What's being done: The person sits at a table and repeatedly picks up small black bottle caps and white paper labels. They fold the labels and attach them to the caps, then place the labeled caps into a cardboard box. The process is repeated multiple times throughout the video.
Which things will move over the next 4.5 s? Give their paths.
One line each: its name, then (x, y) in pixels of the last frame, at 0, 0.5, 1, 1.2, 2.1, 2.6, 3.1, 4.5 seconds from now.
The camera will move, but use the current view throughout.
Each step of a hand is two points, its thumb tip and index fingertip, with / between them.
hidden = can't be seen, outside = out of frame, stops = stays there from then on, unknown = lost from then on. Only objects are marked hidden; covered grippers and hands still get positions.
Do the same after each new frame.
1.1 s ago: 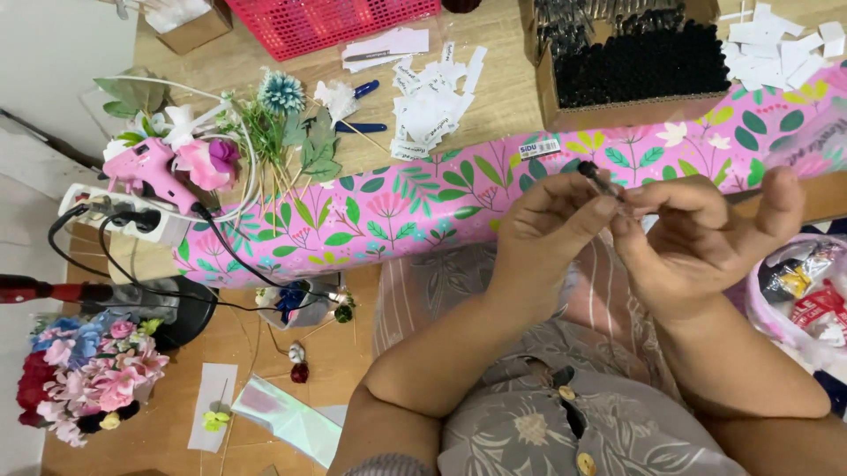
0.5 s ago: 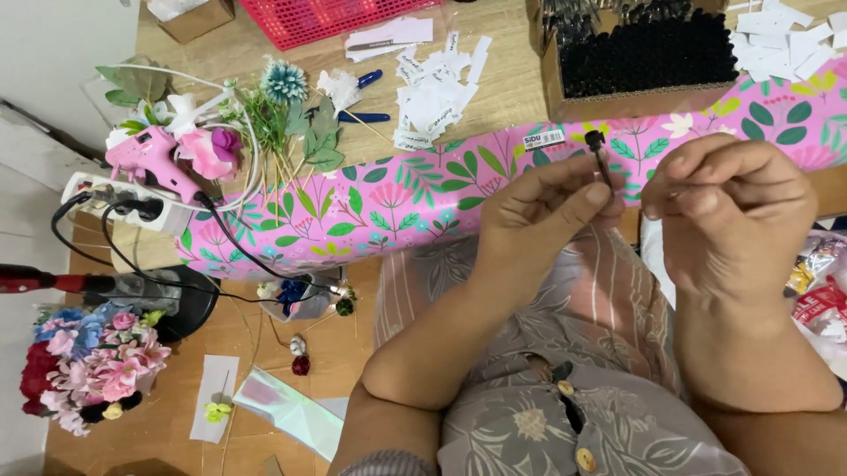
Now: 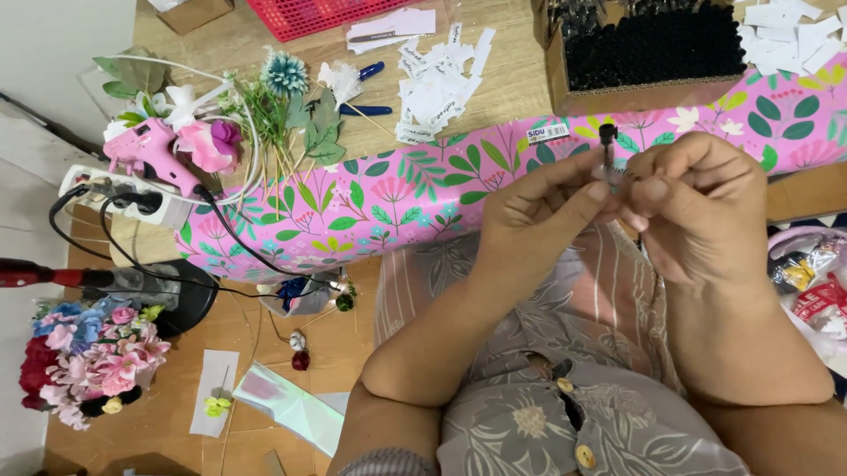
small clear vial with black cap: (607, 155) (607, 153) (598, 159) (598, 156) (613, 153) (603, 166) (569, 181) (598, 185)
left hand: (600, 197)/(598, 154) (598, 192)/(597, 153) (585, 183)/(587, 160) (583, 181)/(577, 154) (590, 180)/(588, 172) (596, 188)/(581, 152) (573, 193)/(576, 176) (579, 187)/(583, 178)
right hand: (634, 184)/(660, 189) (629, 168)/(657, 179) (618, 170)/(648, 172) (615, 167)/(642, 173) (616, 170)/(643, 177) (602, 167)/(644, 189) (605, 193)/(626, 188) (609, 179)/(633, 177)

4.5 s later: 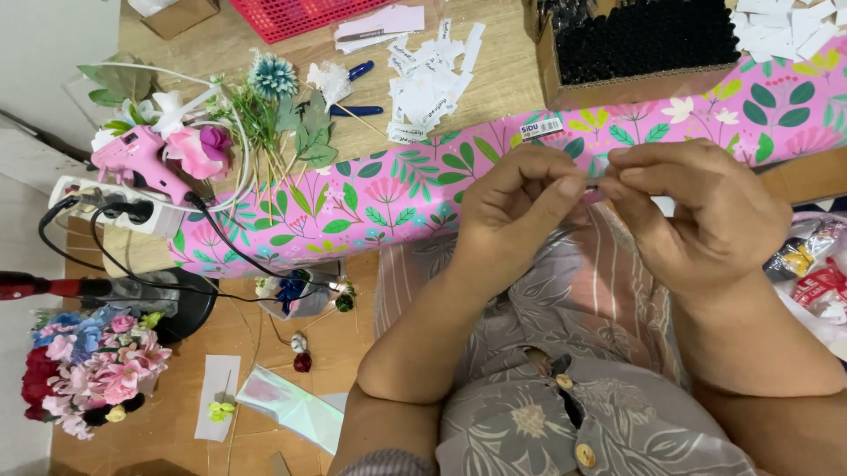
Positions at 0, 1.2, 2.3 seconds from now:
left hand: (573, 189)/(577, 179) (561, 219)/(590, 217) (548, 158)/(561, 147)
right hand: (603, 179)/(628, 176) (616, 215)/(655, 115) (575, 178)/(572, 135)

